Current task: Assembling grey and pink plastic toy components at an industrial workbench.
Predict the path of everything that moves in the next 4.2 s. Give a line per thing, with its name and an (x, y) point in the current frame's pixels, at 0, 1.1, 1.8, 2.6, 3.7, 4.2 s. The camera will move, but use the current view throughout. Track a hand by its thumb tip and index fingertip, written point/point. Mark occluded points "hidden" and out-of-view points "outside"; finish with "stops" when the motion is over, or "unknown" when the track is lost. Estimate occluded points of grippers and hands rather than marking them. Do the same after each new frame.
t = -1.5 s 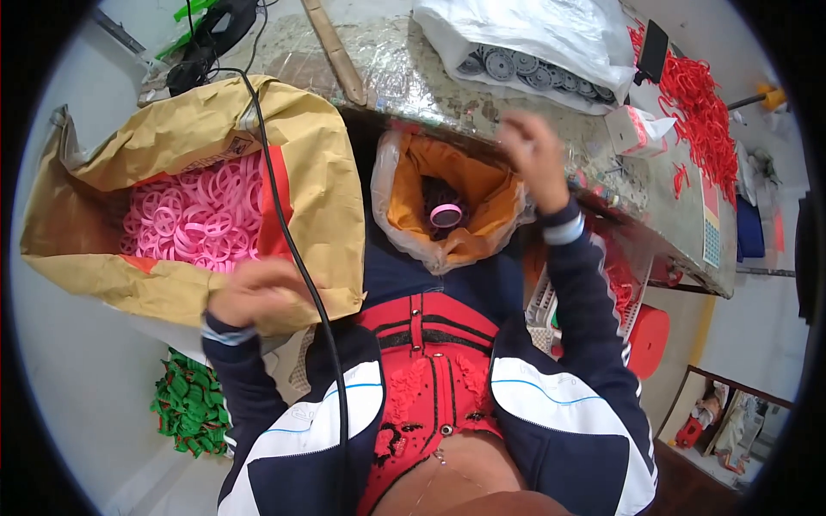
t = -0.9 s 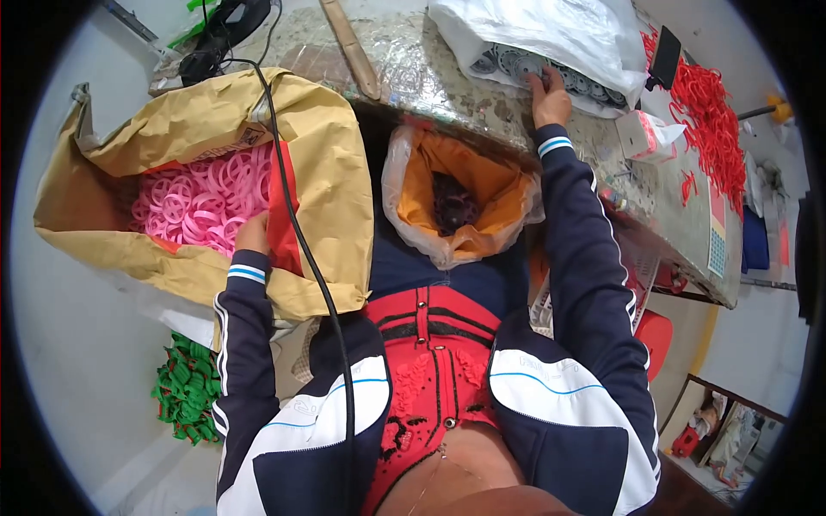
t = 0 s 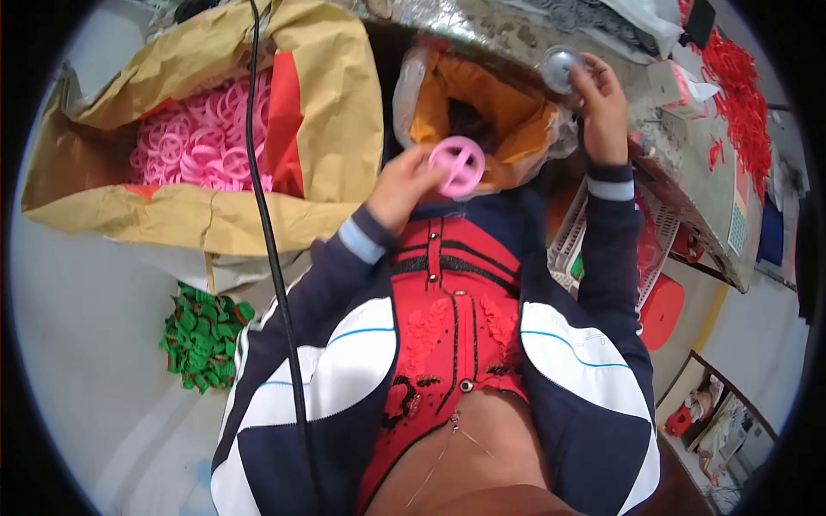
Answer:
grey plastic disc: hidden hidden (599, 47) (568, 91) (498, 133) (490, 121)
pink spoked ring: hidden hidden hidden (231, 150) (498, 128) (492, 117)
left hand: (447, 167)/(450, 159) (251, 157)/(253, 148) (289, 167)/(290, 168) (240, 156)/(239, 159) (493, 134)/(496, 110) (482, 142)/(483, 99)
right hand: (577, 69)/(578, 59) (596, 37)/(600, 32) (602, 47)/(606, 44) (578, 94)/(581, 90) (509, 129)/(508, 122) (502, 121)/(506, 111)

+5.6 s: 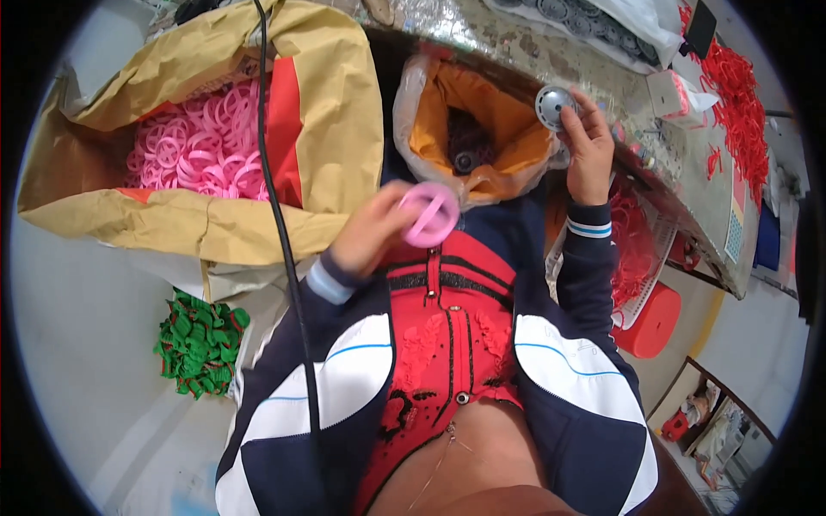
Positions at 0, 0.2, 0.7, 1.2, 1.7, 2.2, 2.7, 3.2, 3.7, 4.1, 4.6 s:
grey plastic disc: (556, 107) (530, 138) (500, 138) (479, 147) hidden hidden hidden hidden hidden hidden hidden
pink spoked ring: (429, 214) (487, 147) (500, 132) (480, 145) hidden hidden hidden hidden hidden hidden hidden
grey plastic disc: hidden hidden hidden hidden hidden (577, 97) (536, 136) (509, 132) (488, 133) (479, 123) (488, 134)
pink spoked ring: hidden hidden hidden hidden hidden (294, 264) (491, 137) (484, 129) (478, 126) (479, 118) (485, 130)
left hand: (412, 209)/(422, 204) (474, 142)/(483, 136) (497, 147)/(496, 119) (270, 204)/(299, 176) (259, 164)/(259, 156) (288, 239)/(295, 235) (478, 132)/(484, 129) (468, 118)/(488, 118) (474, 119)/(489, 113) (477, 124)/(476, 103) (426, 193)/(438, 141)
right hand: (567, 110)/(569, 94) (544, 141)/(550, 116) (507, 140)/(511, 131) (565, 52)/(568, 36) (545, 8)/outside (583, 94)/(587, 81) (551, 134)/(549, 113) (523, 128)/(521, 107) (496, 133)/(511, 107) (491, 121)/(490, 118) (508, 116)/(501, 107)

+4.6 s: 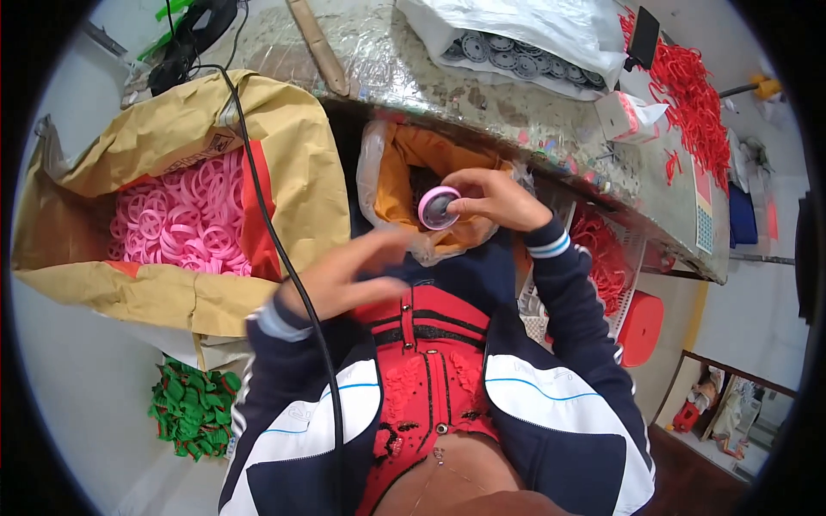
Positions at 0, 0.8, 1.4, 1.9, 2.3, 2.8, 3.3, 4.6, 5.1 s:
grey plastic disc: hidden (465, 45) (484, 137) (471, 210) (445, 219) (430, 226) (434, 226) hidden hidden
pink spoked ring: hidden hidden (388, 288) (429, 219) (423, 218) (429, 221) (434, 220) hidden hidden
grey plastic disc: hidden hidden hidden hidden hidden hidden hidden (547, 110) (491, 199)
pink spoked ring: hidden hidden hidden hidden hidden hidden hidden (234, 272) (444, 214)
left hand: (390, 277)/(396, 229) (244, 241)/(238, 232) (377, 277)/(384, 267) (412, 207)/(427, 206) (418, 206)/(426, 197) (419, 218)/(426, 207) (435, 237)/(430, 204) (226, 276)/(221, 259) (430, 212)/(437, 206)
right hand: (457, 191)/(451, 181) (456, 49)/(475, 34) (495, 138)/(497, 127) (482, 217)/(479, 193) (453, 223)/(454, 199) (439, 225)/(444, 206) (438, 227)/(446, 218) (554, 117)/(554, 106) (509, 192)/(510, 176)

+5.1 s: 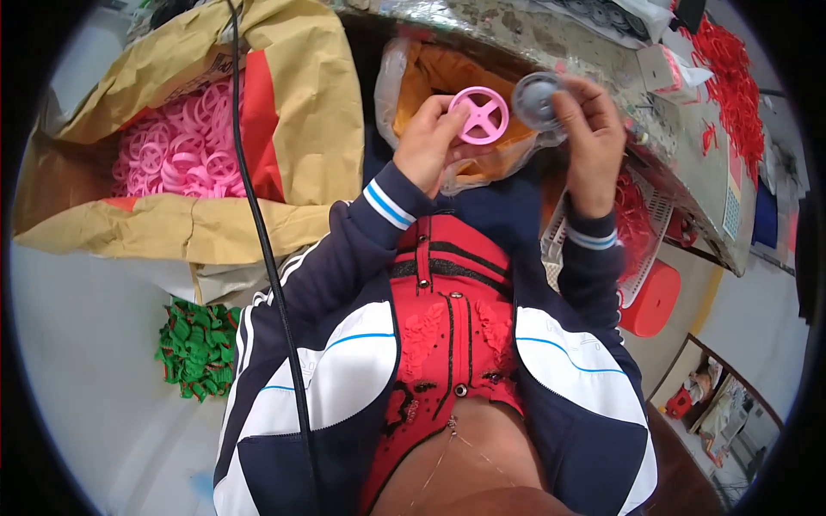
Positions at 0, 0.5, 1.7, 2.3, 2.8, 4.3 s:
grey plastic disc: (539, 102) (501, 115) hidden hidden hidden hidden
pink spoked ring: (479, 116) (501, 112) hidden hidden hidden hidden
grey plastic disc: hidden hidden outside (584, 20) (581, 34) hidden
left hand: (463, 110)/(471, 108) (494, 125)/(496, 99) (266, 174)/(270, 160) (230, 150)/(228, 147) (397, 214)/(409, 212) (249, 159)/(245, 141)
right hand: (562, 96)/(563, 79) (514, 107)/(507, 105) outside (590, 18)/(594, 14) (591, 40)/(597, 28) outside

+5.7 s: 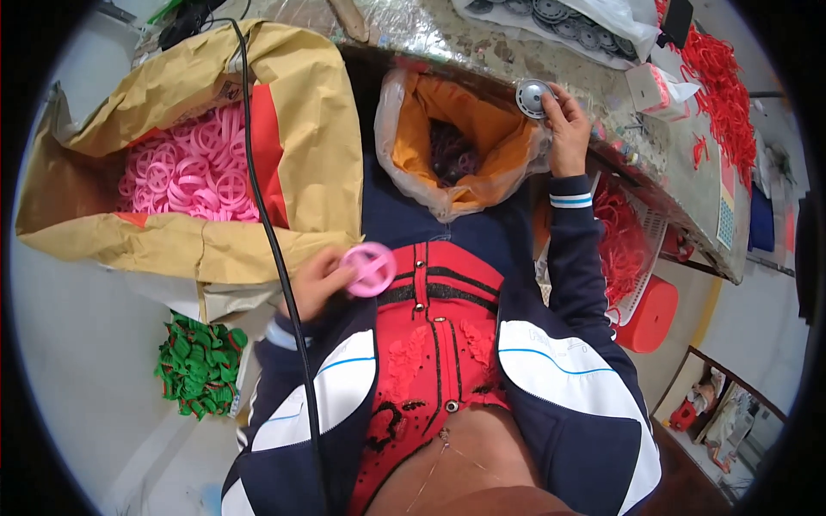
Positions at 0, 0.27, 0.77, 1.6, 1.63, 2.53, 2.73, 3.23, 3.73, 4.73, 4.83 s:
grey plastic disc: (534, 99) (499, 158) (478, 173) hidden hidden hidden hidden hidden hidden hidden hidden
pink spoked ring: (368, 270) (453, 170) (478, 170) hidden hidden hidden hidden hidden hidden hidden hidden
grey plastic disc: hidden hidden hidden hidden hidden (571, 47) (543, 88) (489, 149) (464, 147) hidden hidden
pink spoked ring: hidden hidden hidden hidden hidden (272, 308) (407, 251) (465, 151) (464, 142) hidden hidden
left hand: (341, 272)/(343, 264) (444, 175)/(446, 168) (468, 175)/(471, 155) (248, 201)/(250, 188) (251, 203)/(253, 189) (265, 287)/(274, 273) (396, 229)/(403, 220) (470, 137)/(473, 126) (454, 140)/(462, 125) (245, 236)/(258, 224) (217, 188)/(220, 179)
right hand: (548, 94)/(549, 83) (518, 152)/(517, 136) (488, 169)/(483, 161) outside outside (573, 49)/(575, 47) (556, 91)/(555, 75) (499, 151)/(499, 125) (478, 146)/(481, 128) (545, 9)/(545, 3) outside

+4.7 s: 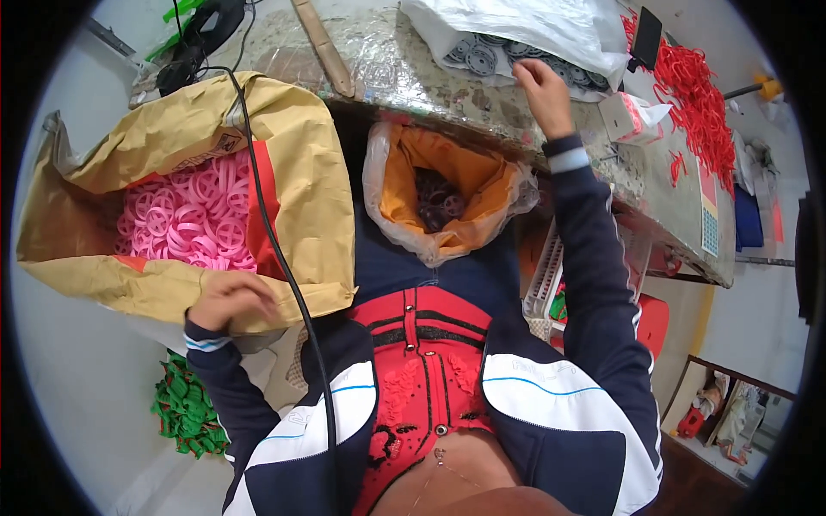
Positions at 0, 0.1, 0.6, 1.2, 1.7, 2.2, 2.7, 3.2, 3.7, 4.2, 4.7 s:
grey plastic disc: hidden hidden (519, 83) (491, 191) (477, 204) (457, 210) (433, 222) (431, 227) hidden hidden hidden
pink spoked ring: hidden hidden hidden (387, 297) (434, 222) (432, 228) (431, 221) (432, 222) hidden hidden hidden
grey plastic disc: hidden hidden hidden hidden hidden hidden hidden hidden hidden (496, 64) (540, 129)
left hand: (259, 296)/(269, 285) (228, 249)/(229, 241) (255, 248)/(250, 240) (375, 292)/(390, 285) (416, 216)/(429, 209) (424, 213)/(443, 208) (424, 223)/(434, 205) (436, 238)/(432, 202) (248, 258)/(258, 250) (272, 251)/(270, 242) (248, 276)/(247, 271)
right hand: (512, 71)/(511, 64) (492, 60)/(500, 54) (502, 76)/(505, 74) (500, 188)/(497, 172) (486, 206)/(483, 186) (463, 209)/(463, 190) (441, 221)/(448, 194) (440, 225)/(440, 214) (503, 84)/(503, 74) (494, 67)/(499, 58) (543, 132)/(543, 126)

